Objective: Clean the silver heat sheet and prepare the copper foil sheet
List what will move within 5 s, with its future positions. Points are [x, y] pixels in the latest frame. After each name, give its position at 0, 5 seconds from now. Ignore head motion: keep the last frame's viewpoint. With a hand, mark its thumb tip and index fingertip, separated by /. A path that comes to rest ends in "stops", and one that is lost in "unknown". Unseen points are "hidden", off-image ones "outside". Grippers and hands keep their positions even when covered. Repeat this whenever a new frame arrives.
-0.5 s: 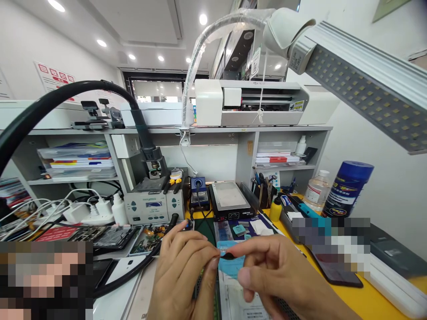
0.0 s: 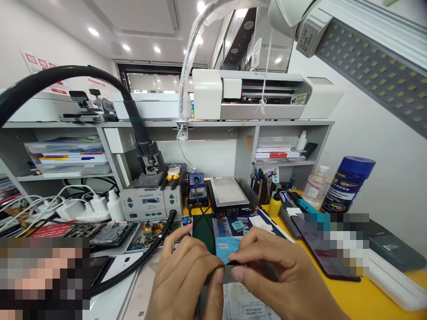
copper foil sheet with dark grey backing: [228, 271] [210, 259]
left hand: [211, 267]/[224, 275] [204, 269]/[215, 273]
right hand: [236, 269]/[227, 265] [219, 272]/[220, 291]

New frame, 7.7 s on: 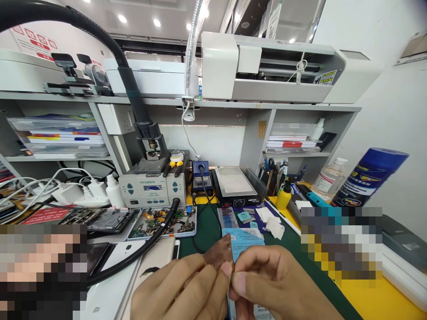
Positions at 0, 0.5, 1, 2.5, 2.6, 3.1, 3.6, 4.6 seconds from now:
copper foil sheet with dark grey backing: [220, 255] [228, 257] [227, 272] [226, 310] [226, 311] outside outside outside
right hand: [233, 278]/[235, 289] [232, 274]/[237, 286] [228, 282]/[235, 291] [233, 312]/[229, 319] [233, 311]/[229, 318] [229, 316]/[228, 315] outside/[238, 319] [249, 275]/[238, 247]

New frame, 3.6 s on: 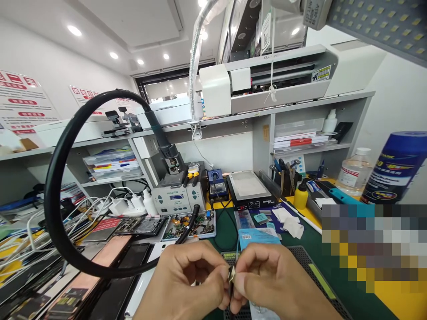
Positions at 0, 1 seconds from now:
left hand: [238, 272]/[230, 284] [221, 254]/[218, 265]
right hand: [228, 284]/[238, 282] [247, 254]/[242, 237]

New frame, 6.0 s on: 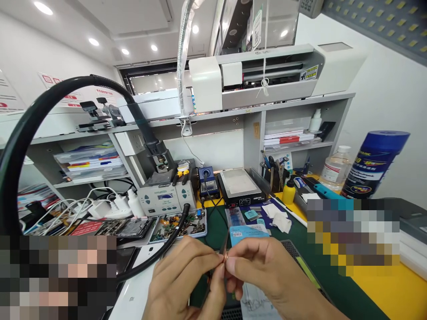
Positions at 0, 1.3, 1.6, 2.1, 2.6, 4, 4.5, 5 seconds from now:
copper foil sheet with dark grey backing: [225, 256] [218, 281] [218, 283] [218, 288] [215, 292] [221, 287] [221, 280] [221, 292]
left hand: [216, 266]/[228, 267] [216, 290]/[215, 315] [216, 285]/[218, 311] [217, 289]/[214, 312] [215, 292]/[210, 302] [229, 269]/[221, 273] [226, 261]/[221, 268] [224, 259]/[221, 264]
right hand: [224, 261]/[225, 273] [216, 299]/[217, 301] [218, 296]/[217, 297] [219, 303]/[218, 301] [218, 300]/[218, 300] [227, 267]/[232, 280] [222, 268]/[228, 277] [223, 260]/[230, 275]

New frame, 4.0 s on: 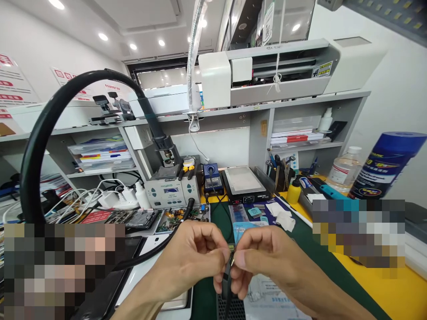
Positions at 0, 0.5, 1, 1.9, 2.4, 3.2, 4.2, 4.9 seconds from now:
copper foil sheet with dark grey backing: [227, 276] [227, 269] [227, 279] [221, 283] [222, 285] [234, 283] [312, 244] [301, 247]
left hand: [235, 260]/[227, 263] [232, 252]/[227, 259] [230, 250]/[227, 254] [204, 234]/[203, 243] [206, 238]/[205, 248] [223, 232]/[218, 237] [293, 201]/[296, 201] [281, 202]/[272, 202]
right hand: [233, 257]/[237, 269] [229, 257]/[234, 266] [229, 251]/[235, 265] [243, 256]/[227, 238] [240, 264]/[220, 253] [244, 241]/[232, 230] [317, 209]/[308, 206] [308, 211]/[302, 205]

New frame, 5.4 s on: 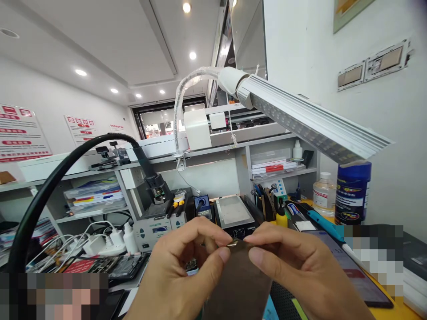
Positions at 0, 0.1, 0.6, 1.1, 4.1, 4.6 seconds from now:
left hand: [226, 244]/[228, 247] [227, 249]/[227, 244] [229, 233]/[226, 258] [227, 236]/[226, 257] unknown
right hand: [251, 253]/[239, 239] [251, 251]/[239, 241] [247, 252]/[236, 242] [247, 253]/[237, 239] [195, 191]/[198, 188] [194, 189]/[198, 185]

